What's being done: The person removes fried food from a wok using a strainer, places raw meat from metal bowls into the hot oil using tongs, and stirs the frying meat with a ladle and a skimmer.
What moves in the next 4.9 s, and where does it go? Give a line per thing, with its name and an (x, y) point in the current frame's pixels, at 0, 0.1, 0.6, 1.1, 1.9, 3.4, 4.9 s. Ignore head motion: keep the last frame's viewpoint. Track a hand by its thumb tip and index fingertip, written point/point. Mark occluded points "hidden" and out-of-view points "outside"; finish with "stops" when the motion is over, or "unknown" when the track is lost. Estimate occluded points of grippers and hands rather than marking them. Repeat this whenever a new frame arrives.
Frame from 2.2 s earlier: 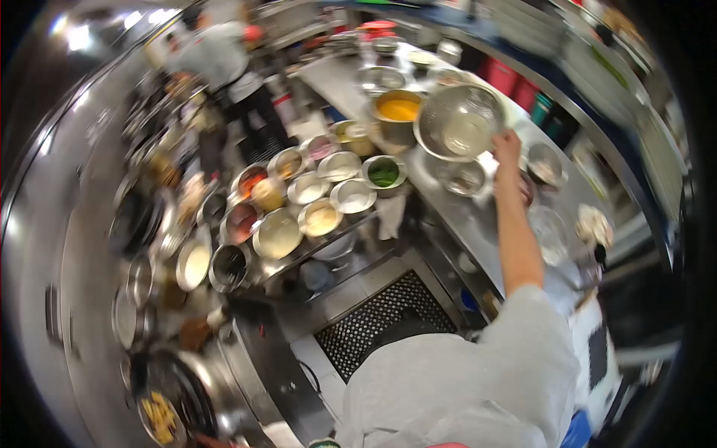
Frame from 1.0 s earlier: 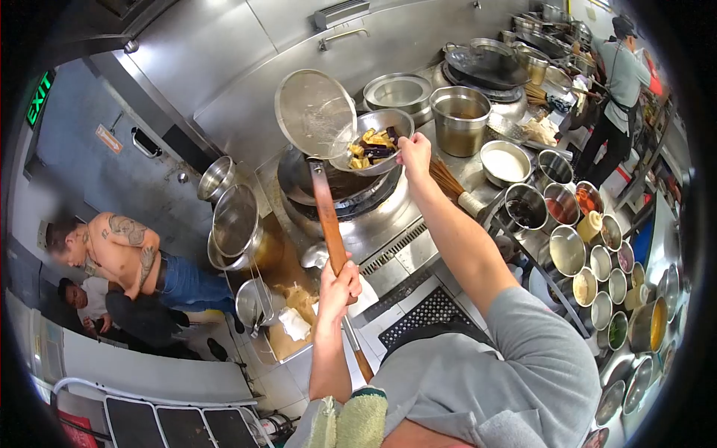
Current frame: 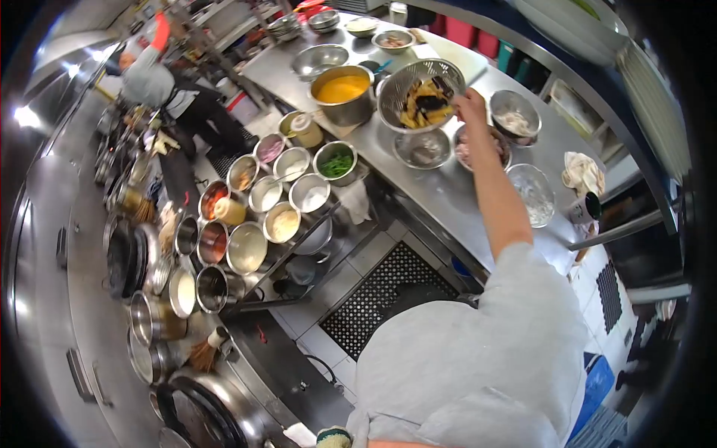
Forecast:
perforated steel colander: (420, 95) (422, 85) (397, 93) stops
fried eggplant pieces: (425, 103) (426, 91) hidden hidden hidden (398, 92) hidden
steel bowl of raw meat: (470, 149) (470, 149) (470, 149) (470, 149) (470, 149) (470, 149) (289, 335)
left hand: outside (238, 433)/(233, 432) outside outside outside unknown
right hand: (452, 97)/(458, 99) (448, 89)/(453, 95) (304, 241)/(303, 233) (276, 303)/(270, 299) (356, 211)/(360, 213) unknown

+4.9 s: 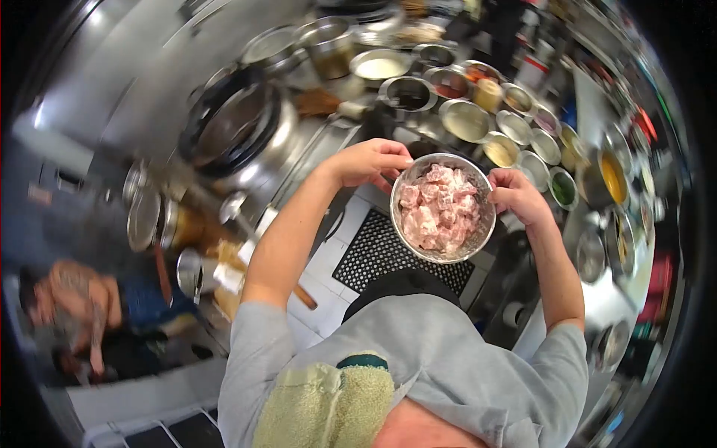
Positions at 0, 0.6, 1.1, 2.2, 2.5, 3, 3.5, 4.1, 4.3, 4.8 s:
steel bowl of raw meat: (443, 208) (267, 331) (308, 410) (264, 198) (253, 193) (241, 200) (240, 198) (235, 176) (237, 180) (239, 196)
metal tongs with black grips: (198, 286) (198, 286) (196, 283) (289, 131) (252, 159) (224, 110) (202, 86) (210, 108) (204, 73) (223, 73)
left hand: (412, 166)/(412, 172) (261, 360)/(259, 352) (318, 422)/(308, 415) (267, 225)/(266, 222) (254, 218)/(253, 216) (238, 225)/(238, 223) (239, 220)/(238, 218) (234, 200)/(233, 199) (236, 203)/(236, 202) (239, 221)/(237, 216)
right hand: (491, 200)/(494, 197) (219, 258)/(227, 263) (199, 285)/(199, 288) (305, 115)/(290, 107) (271, 126)/(258, 129) (231, 92)/(228, 92) (215, 69)/(208, 66) (219, 79)/(213, 79) (217, 51)/(209, 51) (235, 62)/(235, 55)

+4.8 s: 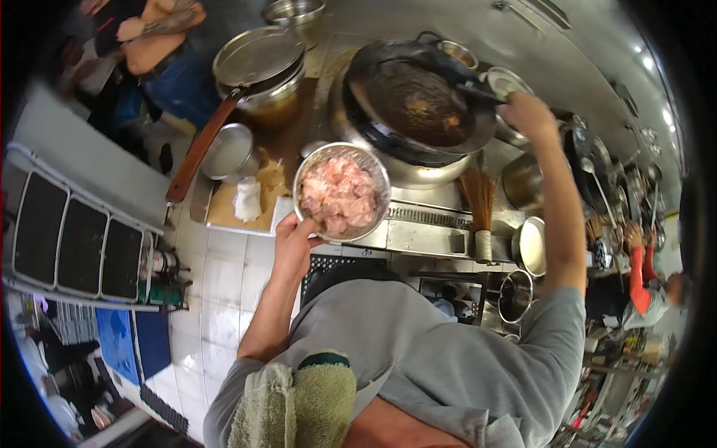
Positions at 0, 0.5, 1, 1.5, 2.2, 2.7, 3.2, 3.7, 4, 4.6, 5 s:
steel bowl of raw meat: (342, 192) (359, 181) (356, 162) (361, 142) (335, 185) (335, 184) (369, 176) (368, 160) (353, 162) (360, 165) (365, 169)
metal tongs with black grips: (482, 95) (392, 147) (446, 95) (522, 27) (431, 72) (440, 60) (407, 144) (441, 103) (435, 155) (435, 116) (462, 130)
left hand: (315, 222)/(319, 217) (329, 212)/(334, 205) (330, 192)/(335, 184) (337, 170)/(340, 164) (309, 218)/(313, 209) (310, 216)/(313, 210) (341, 206)/(345, 196) (342, 189)/(349, 179) (331, 192)/(330, 193) (331, 194)/(338, 183) (337, 195)/(342, 186)
right hand: (503, 111)/(509, 105) (435, 152)/(432, 141) (503, 107)/(495, 88) (587, 60)/(582, 37) (457, 77)/(458, 69) (455, 76)/(460, 69) (452, 152)/(450, 139) (488, 130)/(485, 111) (472, 171)/(471, 153) (477, 132)/(475, 115) (483, 143)/(487, 135)

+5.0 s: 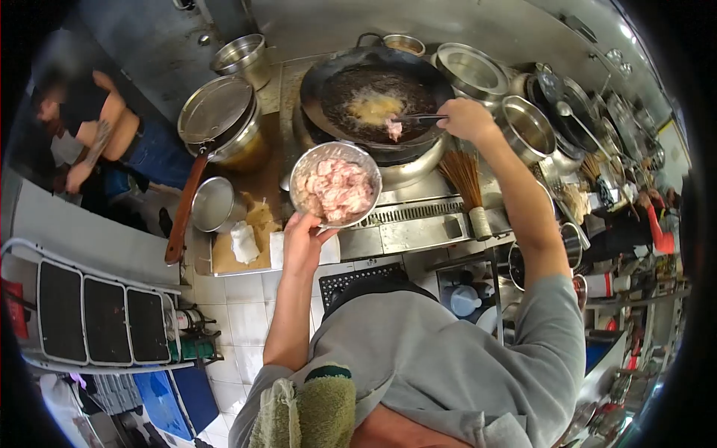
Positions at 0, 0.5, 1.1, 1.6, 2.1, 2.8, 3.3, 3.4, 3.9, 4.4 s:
steel bowl of raw meat: (335, 185) (338, 184) (342, 179) (326, 183) (327, 171) (321, 181) (356, 169) (351, 170) (317, 185) (340, 171)
metal tongs with black grips: (419, 118) (393, 162) (446, 85) (407, 85) (392, 90) (383, 55) (404, 99) (410, 76) (390, 90) (392, 80)
left hand: (315, 217)/(319, 207) (319, 221)/(321, 212) (323, 212)/(327, 200) (310, 218)/(311, 210) (314, 205)/(316, 194) (311, 217)/(308, 216) (333, 204)/(334, 198) (331, 203)/(334, 192) (304, 218)/(304, 215) (322, 204)/(324, 197)
right hand: (443, 122)/(444, 113) (433, 160)/(428, 141) (475, 89)/(475, 77) (444, 94)/(444, 83) (428, 93)/(427, 79) (415, 59)/(413, 48) (441, 99)/(440, 87) (449, 80)/(447, 68) (423, 98)/(425, 86) (427, 83)/(425, 72)

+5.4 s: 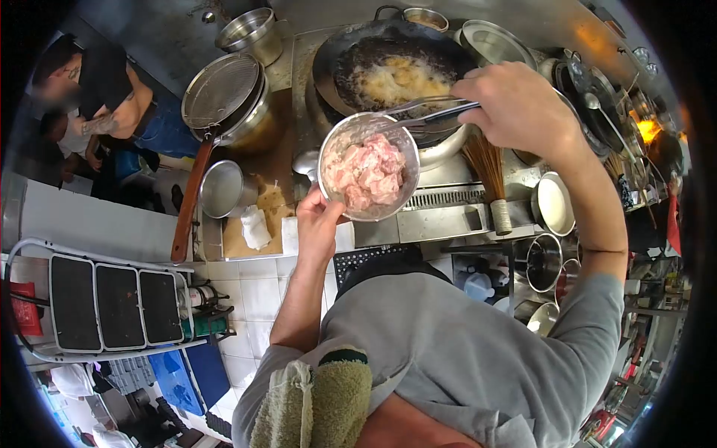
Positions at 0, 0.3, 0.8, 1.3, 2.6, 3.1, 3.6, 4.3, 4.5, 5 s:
steel bowl of raw meat: (369, 166) (368, 160) (346, 158) (344, 155) (343, 169) (355, 162) (341, 164) (349, 157) (348, 161) (342, 160)
metal tongs with black grips: (423, 113) (421, 114) (463, 36) (423, 78) (453, 42) (391, 118) (472, 89) (440, 97) (474, 46) (470, 79)
left hand: (341, 204)/(333, 212) (344, 199)/(340, 202) (328, 196)/(330, 182) (324, 195)/(326, 179) (325, 209)/(326, 198) (333, 202)/(325, 209) (321, 202)/(323, 190) (328, 198)/(329, 185) (329, 199)/(330, 189) (323, 201)/(324, 188)
right hand: (471, 120)/(470, 103) (462, 117)/(471, 111) (490, 40)/(490, 31) (477, 84)/(471, 65) (470, 43)/(480, 41) (443, 113)/(439, 97) (491, 90)/(497, 83) (487, 96)/(482, 81) (507, 55)/(508, 45) (507, 95)/(505, 77)

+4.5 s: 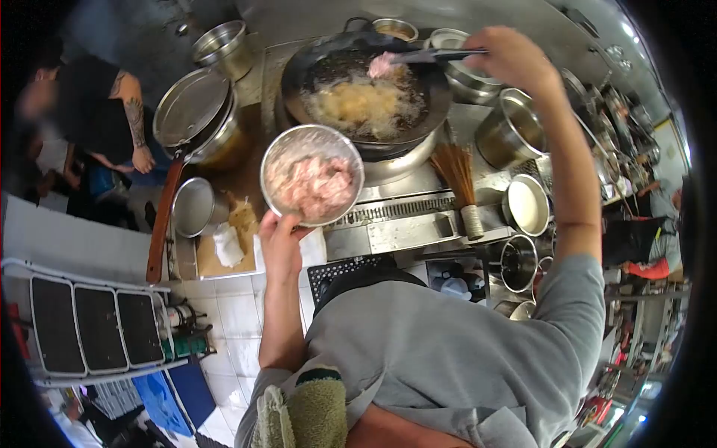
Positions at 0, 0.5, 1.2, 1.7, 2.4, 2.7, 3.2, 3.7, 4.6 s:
steel bowl of raw meat: (313, 176) (306, 176) (312, 175) (315, 171) (308, 168) (302, 171) (321, 163) (307, 168) (311, 160)
metal tongs with black grips: (437, 55) (432, 89) (437, 103) (385, 172) (439, 76) (439, 68) (373, 156) (405, 117) (430, 82)
left hand: (296, 215)/(296, 205) (289, 218)/(290, 204) (294, 215)/(294, 198) (294, 212)/(298, 199) (292, 208)/(291, 193) (288, 210)/(287, 196) (306, 208)/(307, 199) (294, 205)/(294, 194) (302, 199)/(301, 194)
right hand: (471, 63)/(471, 52) (469, 103)/(467, 84) (461, 103)/(463, 93) (432, 164)/(433, 144) (464, 83)/(465, 71) (464, 77)/(469, 72) (430, 157)/(421, 142) (436, 117)/(437, 105) (474, 91)/(472, 74)

